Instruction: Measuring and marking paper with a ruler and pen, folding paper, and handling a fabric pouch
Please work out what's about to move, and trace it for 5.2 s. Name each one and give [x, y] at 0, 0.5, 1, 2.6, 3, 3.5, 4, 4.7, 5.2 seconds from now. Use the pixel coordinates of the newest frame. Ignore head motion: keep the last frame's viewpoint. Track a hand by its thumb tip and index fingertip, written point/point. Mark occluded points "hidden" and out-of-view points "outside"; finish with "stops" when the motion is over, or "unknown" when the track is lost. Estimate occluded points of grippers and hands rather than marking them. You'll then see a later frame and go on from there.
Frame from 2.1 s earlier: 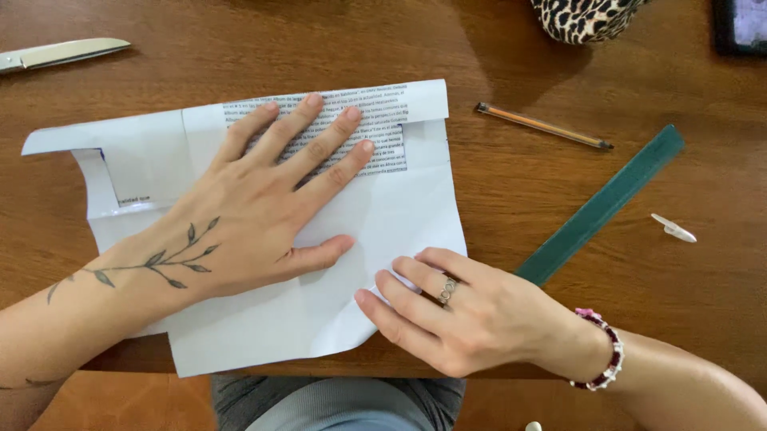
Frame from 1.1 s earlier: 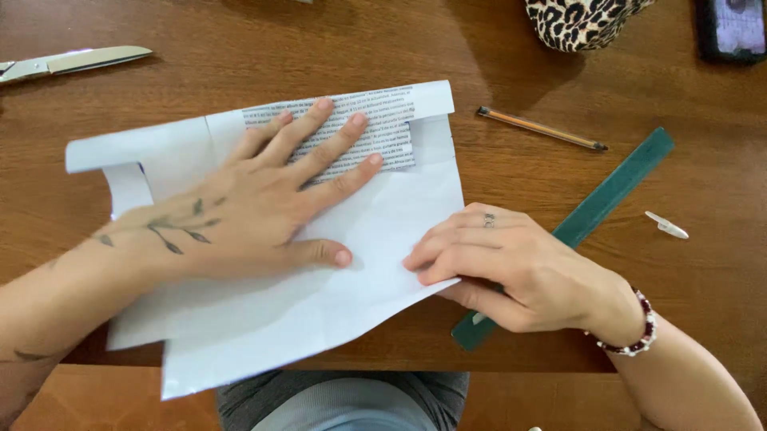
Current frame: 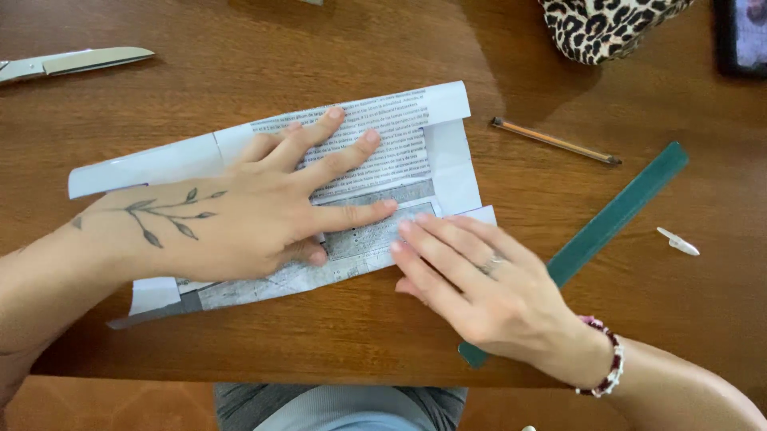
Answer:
white printed paper pattern: [288, 206] [290, 207] [296, 204] [307, 191] [307, 192] [285, 186] stops
leopard-print zippered pouch: [609, 26] [609, 26] [609, 26] [440, 373] [411, 381] [387, 224] [385, 213] [396, 214] [407, 219]
left hand: [326, 253]/[391, 210] [325, 246]/[389, 202] [347, 230]/[412, 177] [336, 226]/[392, 181] [336, 216]/[390, 173] [331, 217]/[376, 116] [314, 233]/[365, 165] [312, 205]/[360, 149] [304, 241]/[352, 178]
right hand: [396, 280]/[399, 249] [414, 251]/[392, 220] [430, 253]/[396, 220] outside/[476, 206] [473, 391]/[449, 319] [436, 184]/[452, 177] [456, 185]/[438, 200] [483, 184]/[499, 169] [547, 141]/[537, 156]

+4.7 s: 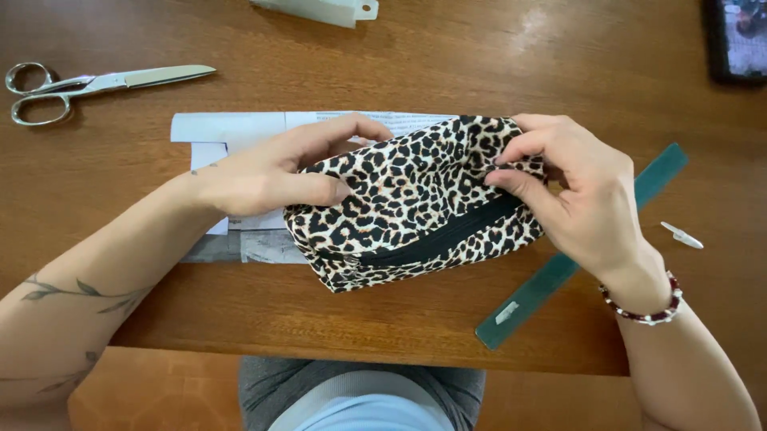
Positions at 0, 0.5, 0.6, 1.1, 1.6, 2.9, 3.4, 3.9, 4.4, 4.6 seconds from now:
leopard-print zippered pouch: [417, 204] [427, 206] [428, 208] [420, 192] [404, 201] [406, 200] [406, 193] [405, 191] [399, 187] [397, 185]
left hand: [348, 191]/[387, 147] [347, 213]/[381, 170] [362, 233]/[383, 184] [344, 191]/[383, 142] [357, 181]/[392, 131] [399, 122]/[400, 126] [394, 111]/[400, 119] [401, 151]/[398, 131] [447, 229]/[444, 133] [453, 240]/[456, 142]
right hand: [493, 174]/[507, 161] [546, 135]/[540, 150] [524, 143]/[547, 158] [506, 170]/[505, 146] [374, 283]/[363, 210] [377, 277]/[359, 208] [391, 268]/[365, 242] [387, 270]/[354, 245] [390, 301]/[365, 273] [413, 307]/[387, 284]

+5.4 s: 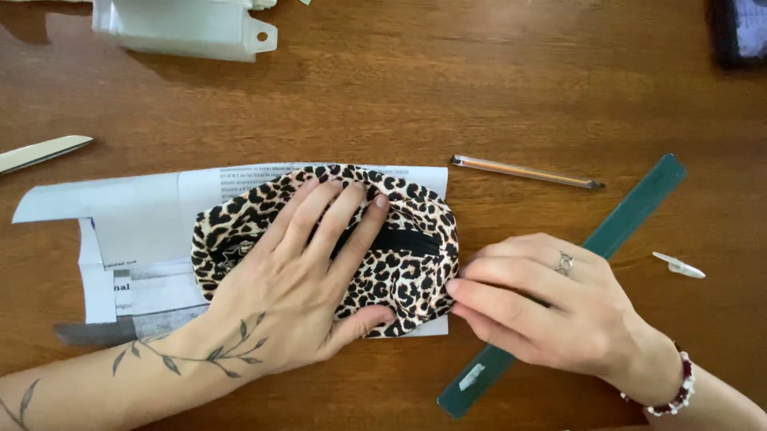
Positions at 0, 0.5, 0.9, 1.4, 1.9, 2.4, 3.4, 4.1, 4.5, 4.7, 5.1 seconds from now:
white printed paper pattern: [246, 254] [246, 254] [246, 254] [246, 254] [246, 254] [246, 254] [246, 254] [225, 242] [228, 235] [228, 237] [219, 246]
leopard-print zippered pouch: [330, 249] [328, 247] [326, 251] [316, 249] [318, 252] [309, 254] [305, 261] [301, 263] stops
left hand: [399, 319]/[384, 201] [398, 317]/[397, 221] [402, 322]/[403, 221] [402, 313]/[430, 237] [407, 325]/[405, 220] [382, 332]/[360, 235] [377, 262]/[353, 253] [376, 280]/[352, 236] [358, 284]/[324, 283] [368, 283]/[347, 259] [368, 281]/[321, 284]
right hand: [455, 301]/[456, 290] [450, 300]/[450, 280] [407, 322]/[431, 306] [415, 332]/[414, 317] [455, 297]/[452, 277] [435, 284]/[405, 256] [425, 281]/[432, 264] [383, 307]/[415, 228] [378, 285]/[423, 236] [381, 286]/[431, 246] [387, 287]/[437, 248]

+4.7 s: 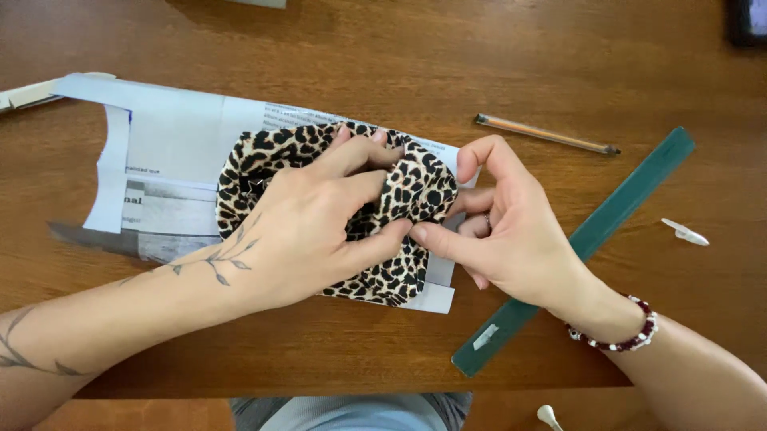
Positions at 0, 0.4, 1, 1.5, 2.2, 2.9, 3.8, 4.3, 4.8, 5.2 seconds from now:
left hand: [406, 225]/[381, 208] [410, 219]/[361, 229] [401, 209]/[369, 221] [404, 221]/[390, 213] [401, 214]/[364, 217] stops
right hand: [417, 230]/[464, 188] [422, 231]/[469, 191] [482, 196]/[500, 194] [438, 241]/[475, 199] [443, 236]/[493, 208] [444, 234]/[491, 213] stops

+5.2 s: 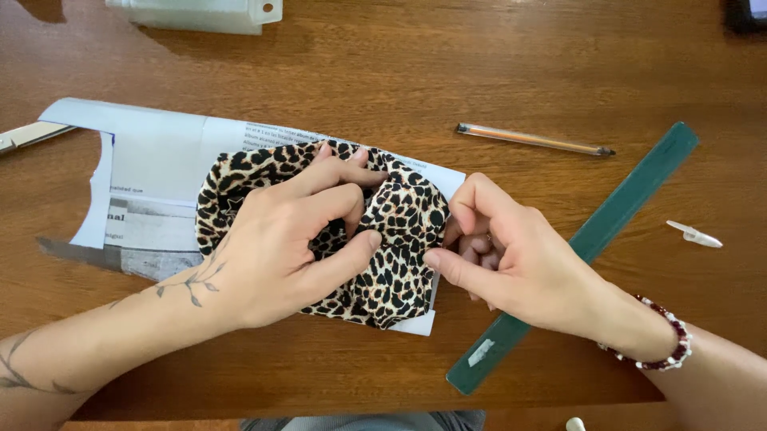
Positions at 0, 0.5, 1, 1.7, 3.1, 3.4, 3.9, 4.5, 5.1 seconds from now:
left hand: [374, 236]/[341, 242] [373, 237]/[340, 243] [372, 237]/[340, 243] [368, 235]/[340, 243] [362, 228]/[342, 240] [363, 227]/[342, 241] [384, 257]/[356, 243] [373, 243]/[347, 236] [373, 244]/[350, 235]
right hand: [428, 255]/[477, 237] [427, 255]/[478, 237] [427, 255]/[477, 237] [428, 255]/[475, 237] [427, 256]/[477, 238] [427, 255]/[475, 236] [431, 255]/[469, 240] outside outside

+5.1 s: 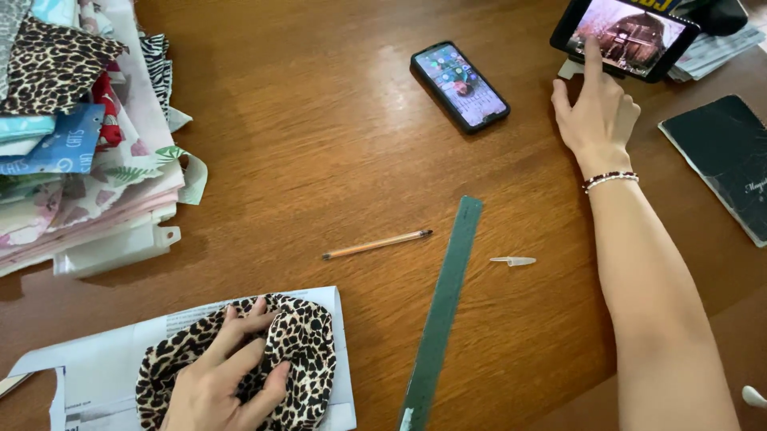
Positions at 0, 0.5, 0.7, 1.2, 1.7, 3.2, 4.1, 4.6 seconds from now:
white printed paper pattern: [192, 385] [192, 385] [192, 385] [192, 385] [192, 385] [214, 375] [196, 384] [201, 382]
leopard-print zippered pouch: [242, 368] [240, 380] [239, 381] [234, 380] [234, 381] hidden [294, 186] [294, 186]
left hand: [286, 364]/[270, 364] [287, 365]/[267, 373] [282, 363]/[266, 368] [276, 363]/[255, 385] [276, 364]/[267, 370] unknown
right hand: [559, 81]/[589, 36] [496, 92]/[490, 87] [370, 242]/[369, 241] [340, 423]/[311, 292] outside/[304, 291] [338, 418]/[307, 295] [335, 410]/[301, 301] [329, 405]/[295, 334]

